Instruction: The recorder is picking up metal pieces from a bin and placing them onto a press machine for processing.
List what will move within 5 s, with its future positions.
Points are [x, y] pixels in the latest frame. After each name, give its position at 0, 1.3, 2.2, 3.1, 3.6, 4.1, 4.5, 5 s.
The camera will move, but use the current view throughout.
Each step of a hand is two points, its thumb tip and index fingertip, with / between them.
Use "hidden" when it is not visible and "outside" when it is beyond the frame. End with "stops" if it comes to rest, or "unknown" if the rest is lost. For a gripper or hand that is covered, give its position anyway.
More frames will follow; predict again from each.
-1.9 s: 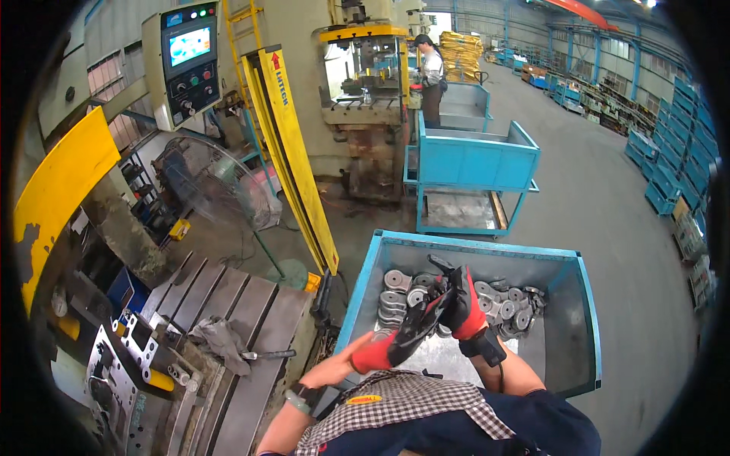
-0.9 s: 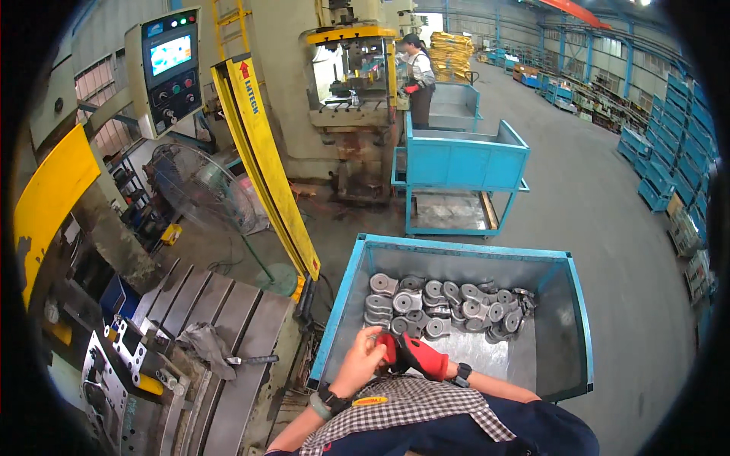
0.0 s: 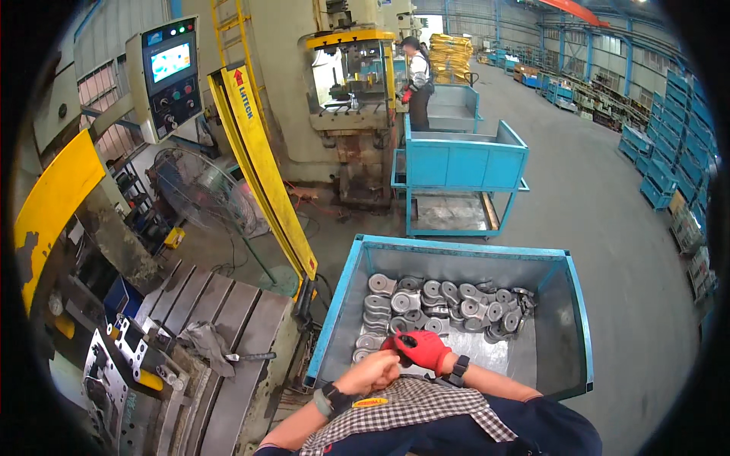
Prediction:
left hand: [396, 356]/[400, 364] [406, 329]/[406, 302] [348, 321]/[352, 311] [372, 375]/[363, 364] [363, 384]/[364, 385] [364, 380]/[357, 373] [375, 373]/[372, 363] [362, 369]/[365, 366]
right hand: [397, 348]/[397, 346] [394, 363]/[390, 355] [406, 377]/[403, 374] [421, 382]/[419, 389] [406, 363]/[400, 371] [379, 367]/[378, 372] [375, 369]/[374, 363] [374, 365]/[372, 362]

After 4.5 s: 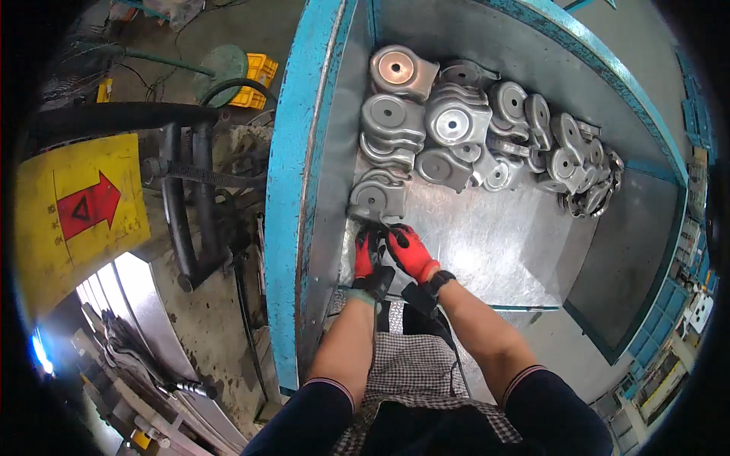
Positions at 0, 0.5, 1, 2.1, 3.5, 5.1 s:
stack of stamped metal brackets: [376, 201] [376, 202] [377, 198] [441, 252] [240, 419] [214, 401]
left hand: [386, 251]/[380, 229] [363, 234]/[366, 225] [375, 218]/[352, 203] [437, 276]/[400, 254] [239, 450]/[225, 437] [197, 427]/[192, 417]
right hand: [387, 250]/[384, 236] [385, 243]/[381, 233] [413, 209]/[414, 202] [453, 260]/[457, 238] [245, 433]/[244, 427] [244, 419]/[247, 413]

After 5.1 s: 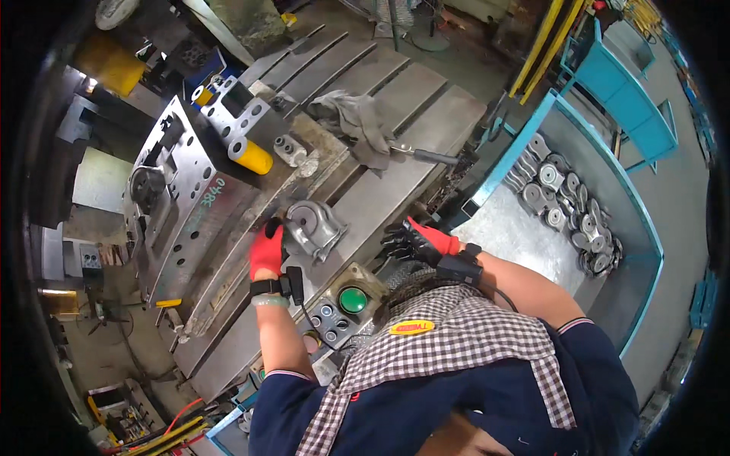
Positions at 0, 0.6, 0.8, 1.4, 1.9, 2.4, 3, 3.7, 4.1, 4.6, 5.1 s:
stack of stamped metal brackets: [551, 176] [551, 176] [551, 176] [551, 176] [551, 176] [542, 184] [539, 188] [546, 181] [562, 192] [567, 244] [409, 262]
left hand: [281, 227]/[274, 222] [301, 221]/[277, 197] [426, 203]/[398, 161] [521, 175]/[510, 142] [513, 160]/[503, 135] [514, 163]/[503, 138] [515, 163]/[503, 137] [514, 163]/[503, 137] [516, 161]/[504, 136] [532, 245]/[535, 205] [408, 286]/[375, 249]
right hand: [407, 219]/[384, 233] [455, 210]/[427, 222] [439, 236]/[423, 223] [531, 227]/[517, 234] [555, 207]/[555, 210] [547, 186]/[553, 195] [542, 198]/[551, 196] [554, 190]/[548, 190] [567, 209]/[561, 200] [564, 252]/[559, 244] [440, 273]/[430, 252]

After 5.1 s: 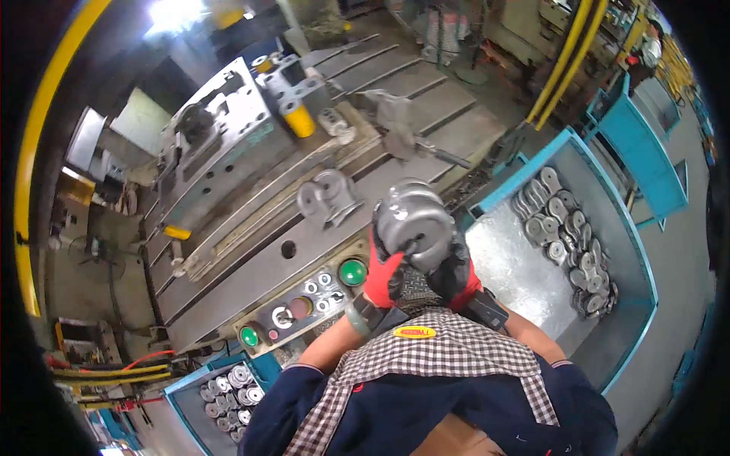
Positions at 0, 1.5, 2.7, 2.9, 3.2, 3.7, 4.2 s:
stack of stamped metal brackets: [413, 225] [293, 219] hidden hidden hidden hidden hidden
left hand: [407, 251]/[384, 219] [278, 199]/[268, 196] [514, 182]/[511, 158] stops
right hand: [437, 244]/[432, 225] [497, 291]/[488, 290] [530, 282]/[520, 284] [546, 268]/[540, 270] [545, 252]/[538, 261] [523, 251]/[517, 259] [523, 240]/[524, 247]

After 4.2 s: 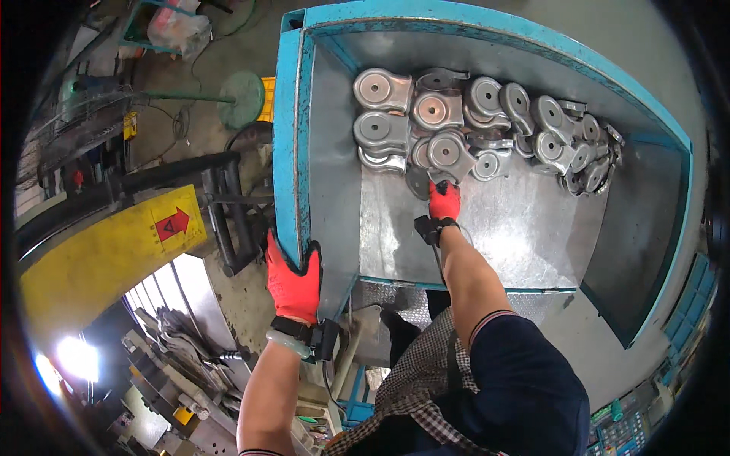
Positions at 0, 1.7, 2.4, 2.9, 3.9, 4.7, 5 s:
stack of stamped metal brackets: [443, 160] [433, 154] [436, 160] [430, 166] [468, 276] [251, 386] [235, 349]
right hand: [429, 185]/[440, 186] [448, 152]/[458, 151] [448, 157]/[462, 153] [446, 165]/[450, 161] [501, 273]/[487, 264] [266, 373]/[259, 370] [241, 348]/[255, 330]

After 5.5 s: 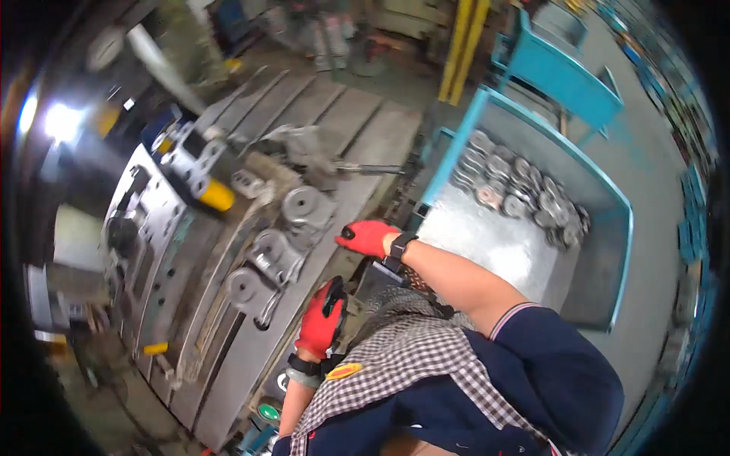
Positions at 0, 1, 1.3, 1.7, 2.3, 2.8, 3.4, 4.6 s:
stack of stamped metal brackets: [488, 195] [488, 195] [488, 195] [488, 195] [487, 195] [483, 195] [475, 208] [508, 221]
left hand: [341, 302]/[335, 282] [451, 170]/[441, 147] [449, 172]/[441, 150] stops
right hand: [338, 241]/[351, 238] [508, 232]/[499, 240] [505, 210]/[505, 215] [507, 203]/[510, 207] [484, 193]/[484, 205] [489, 197]/[495, 195] [481, 207]/[488, 221] [521, 218]/[518, 220]

